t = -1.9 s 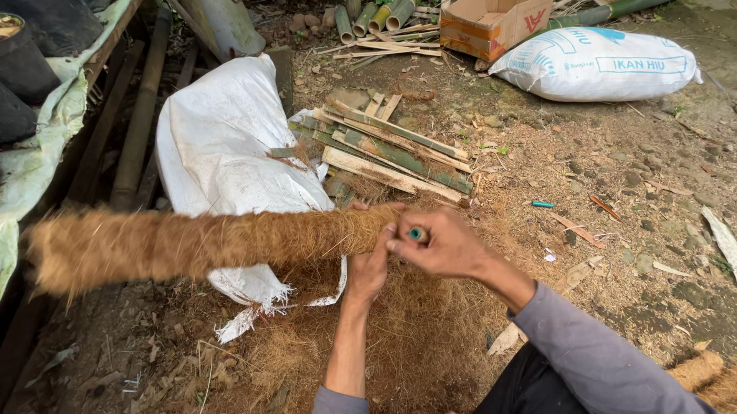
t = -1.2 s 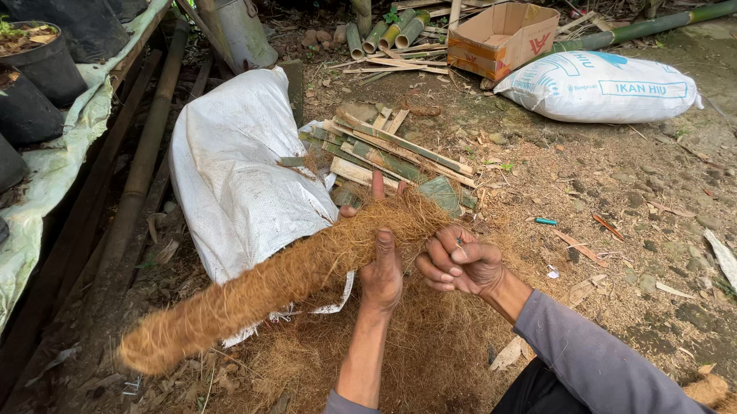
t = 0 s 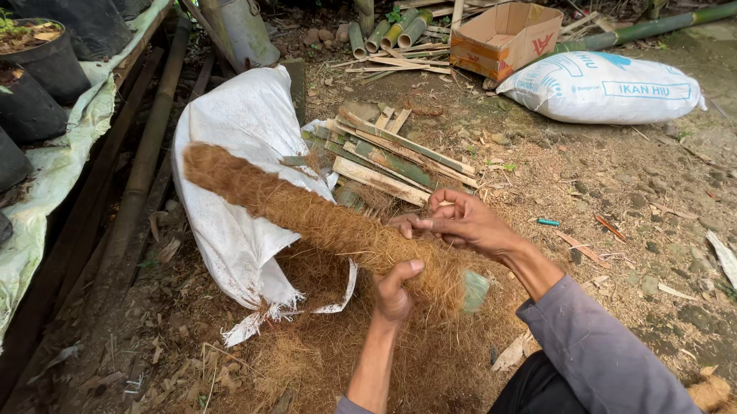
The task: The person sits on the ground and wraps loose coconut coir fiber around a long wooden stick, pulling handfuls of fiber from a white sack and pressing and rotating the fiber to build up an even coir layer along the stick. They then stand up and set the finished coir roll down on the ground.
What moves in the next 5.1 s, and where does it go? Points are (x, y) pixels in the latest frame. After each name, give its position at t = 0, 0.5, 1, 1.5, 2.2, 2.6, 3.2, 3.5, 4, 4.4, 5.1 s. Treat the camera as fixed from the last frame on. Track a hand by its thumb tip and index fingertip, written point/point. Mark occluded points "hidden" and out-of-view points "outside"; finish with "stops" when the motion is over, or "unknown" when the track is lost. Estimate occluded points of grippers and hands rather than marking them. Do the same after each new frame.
coir-wrapped stick: (328, 224) (255, 221) (233, 234) (222, 274) (302, 226) (318, 213) (333, 140) (527, 162) (581, 155) (610, 138) (634, 131)
thread spool with green core: hidden (421, 234) (412, 301) (421, 253) (430, 200) (392, 220) (429, 247) (523, 244) (569, 215) (586, 209) (591, 202)
left hand: (419, 262)/(413, 234) (407, 241)/(407, 229) (360, 222)/(374, 208) (353, 220)/(345, 198) (380, 259)/(363, 227) (342, 205)/(332, 188) (394, 244)/(393, 239) (502, 266)/(467, 214) (433, 254)/(439, 250) (439, 321)/(423, 294) (442, 267)/(451, 239)
right hand: (430, 220)/(430, 214) (399, 234)/(416, 230) (378, 303)/(397, 294) (391, 256)/(396, 280) (398, 208)/(394, 212) (370, 232)/(377, 235) (415, 268)/(408, 217) (502, 272)/(488, 214) (534, 213)/(533, 205) (555, 205)/(564, 197) (558, 195)/(575, 186)

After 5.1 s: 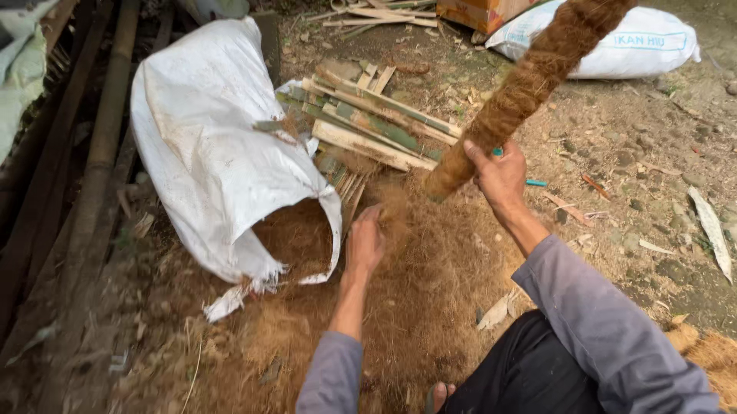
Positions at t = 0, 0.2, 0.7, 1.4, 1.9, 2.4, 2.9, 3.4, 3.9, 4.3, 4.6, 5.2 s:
coir-wrapped stick: (532, 80) (542, 77) (519, 76) (549, 85) (521, 97) (528, 92) (535, 92) (528, 95) (524, 89) (512, 102) (516, 95) (512, 107)
thread spool with green core: (497, 152) (499, 154) (481, 156) (501, 150) (486, 155) (483, 159) (497, 152) (490, 154) (478, 158) stops
handful of loose coir fiber: (391, 219) (355, 192) (352, 186) (330, 201) (357, 194) (377, 193) (338, 190) (345, 194) (368, 200) (377, 203) (379, 199) (362, 197)
left hand: (372, 219)/(378, 192) (353, 219)/(343, 188) (367, 194)/(327, 173) (339, 210)/(305, 197) (374, 223)/(355, 188) (371, 199)/(373, 182) (350, 197)/(318, 180) (344, 210)/(319, 185) (374, 218)/(345, 184) (378, 210)/(368, 182) (371, 212)/(378, 193) (390, 193)/(349, 182)
right hand: (468, 146)/(486, 137) (467, 146)/(489, 132) (452, 145)/(461, 140) (471, 136)/(486, 145) (458, 143)/(477, 165) (453, 146)/(475, 158) (466, 139)/(486, 165) (460, 139)/(480, 159) (449, 147)/(462, 153) (449, 146)/(470, 159) (449, 145)/(468, 162) (448, 148)/(462, 168)

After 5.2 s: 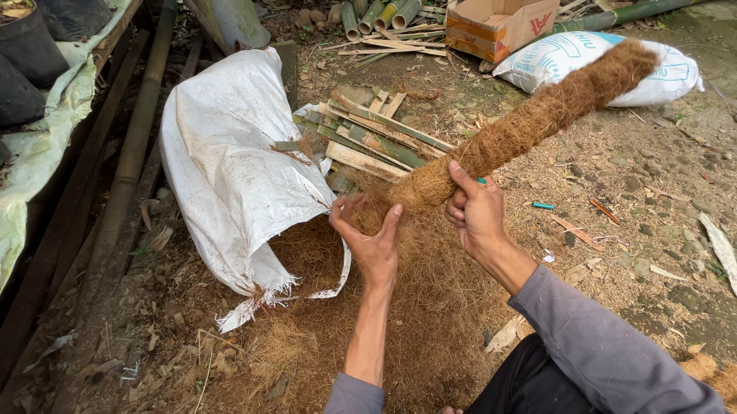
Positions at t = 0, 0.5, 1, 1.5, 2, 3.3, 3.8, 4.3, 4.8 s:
coir-wrapped stick: (515, 130) (507, 152) (431, 190) (355, 213) (384, 236) (405, 230) (397, 227) (394, 221) (395, 228)
thread spool with green core: (483, 181) (483, 187) (456, 203) (428, 220) (444, 211) hidden hidden hidden hidden
handful of loose coir fiber: (373, 212) (372, 209) (349, 214) (325, 181) (373, 203) hidden hidden hidden hidden
left hand: (400, 209)/(360, 198) (391, 212)/(361, 197) (388, 212)/(357, 182) (355, 185)/(357, 192) (394, 220)/(360, 183) (410, 241)/(397, 199) (411, 245)/(400, 201) (410, 236)/(403, 199) (439, 249)/(434, 237)
right hand: (454, 167)/(468, 185) (459, 167)/(464, 186) (439, 183)/(447, 206) (406, 210)/(400, 224) (416, 223)/(418, 209) (383, 271)/(386, 268) (410, 220)/(424, 215) (415, 208)/(437, 219) (392, 222)/(404, 225)

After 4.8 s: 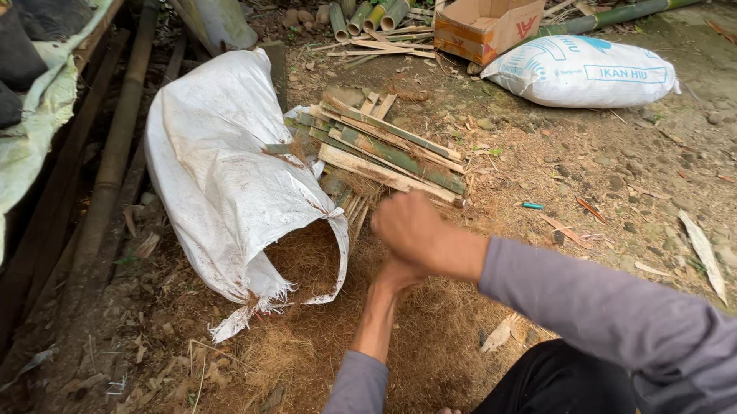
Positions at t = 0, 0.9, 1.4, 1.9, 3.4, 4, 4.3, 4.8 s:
coir-wrapped stick: (397, 233) (399, 246) (408, 230) (378, 237) (444, 261) (419, 262) (431, 250) (427, 258)
thread spool with green core: hidden (437, 193) hidden hidden (432, 200) (410, 302) (420, 310) hidden
left hand: (441, 253)/(435, 241) (419, 259)/(419, 244) (431, 248)/(430, 242) (403, 247)/(400, 236) (466, 284)/(431, 236) (404, 297)/(419, 219) (434, 267)/(442, 228) (448, 263)/(446, 246)
right hand: (394, 227)/(406, 230) (410, 218)/(424, 229) (373, 261)/(374, 251) (413, 275)/(426, 278) (436, 226)/(454, 228) (410, 299)/(426, 289) (424, 313)/(431, 302) (457, 233)/(470, 246)

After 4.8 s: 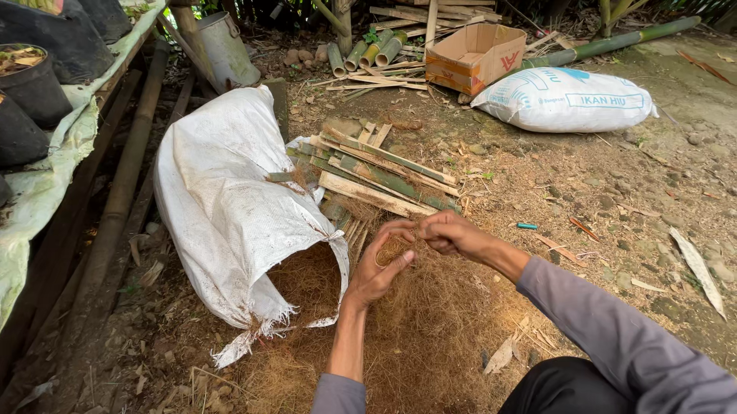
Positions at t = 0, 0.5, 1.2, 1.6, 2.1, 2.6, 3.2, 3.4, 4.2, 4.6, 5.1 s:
coir-wrapped stick: (395, 252) (414, 249) (386, 251) (401, 249) (398, 253) (415, 262) (416, 252) (383, 258) (417, 270) (403, 256) (412, 262)
thread spool with green core: hidden hidden hidden hidden (447, 234) (431, 228) (409, 291) (401, 315) hidden hidden hidden
left hand: (412, 255)/(411, 241) (428, 260)/(414, 241) (406, 253)/(396, 229) (418, 249)/(397, 228) (413, 259)/(405, 235) (433, 270)/(422, 248) (426, 267)/(415, 260) (401, 264)/(368, 254) (433, 289)/(418, 268) (421, 260)/(405, 257) (431, 282)/(410, 264)
right hand: (424, 233)/(435, 244) (381, 221)/(401, 224) (396, 296)/(401, 288) (398, 315)/(410, 301) (428, 241)/(441, 255) (416, 235)/(422, 257) (379, 279)/(389, 273) (399, 309)/(404, 304) (391, 237)/(413, 234) (385, 300)/(386, 293) (433, 258)/(443, 267)

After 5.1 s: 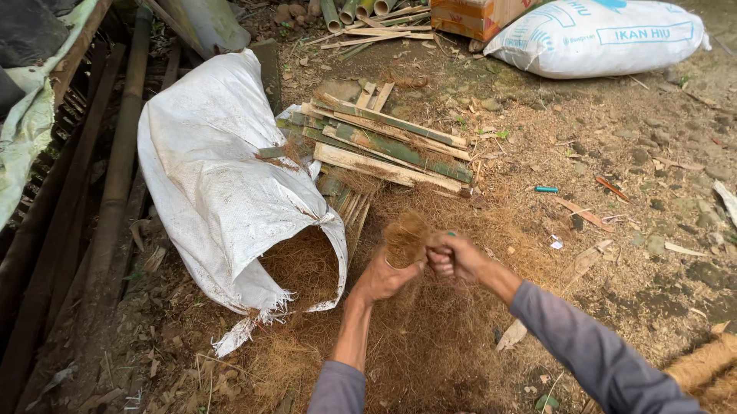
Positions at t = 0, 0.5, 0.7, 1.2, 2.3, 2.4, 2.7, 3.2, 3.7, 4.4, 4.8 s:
coir-wrapped stick: (403, 247) (426, 254) (419, 244) (422, 250) (421, 246) (424, 248) (424, 247) (423, 244) (420, 246) (439, 246) (427, 242)
thread spool with green core: hidden (365, 241) hidden hidden (443, 206) (418, 199) (382, 259) (425, 316) hidden hidden (467, 298)
left hand: (423, 271)/(403, 247) (441, 276)/(427, 248) (409, 254)/(391, 258) (438, 271)/(422, 243) (432, 268)/(426, 247) (438, 272)/(434, 252) (443, 266)/(430, 261) (440, 263)/(425, 250) (439, 267)/(434, 258) (436, 259)/(420, 259) (449, 261)/(435, 246)
right hand: (427, 242)/(439, 252) (388, 252)/(402, 243) (383, 292)/(394, 283) (456, 240)/(469, 253) (431, 211)/(432, 222) (414, 209)/(422, 217) (410, 262)/(427, 251) (410, 299)/(424, 307) (458, 260)/(472, 272) (415, 283)/(425, 281) (447, 289)/(457, 299)

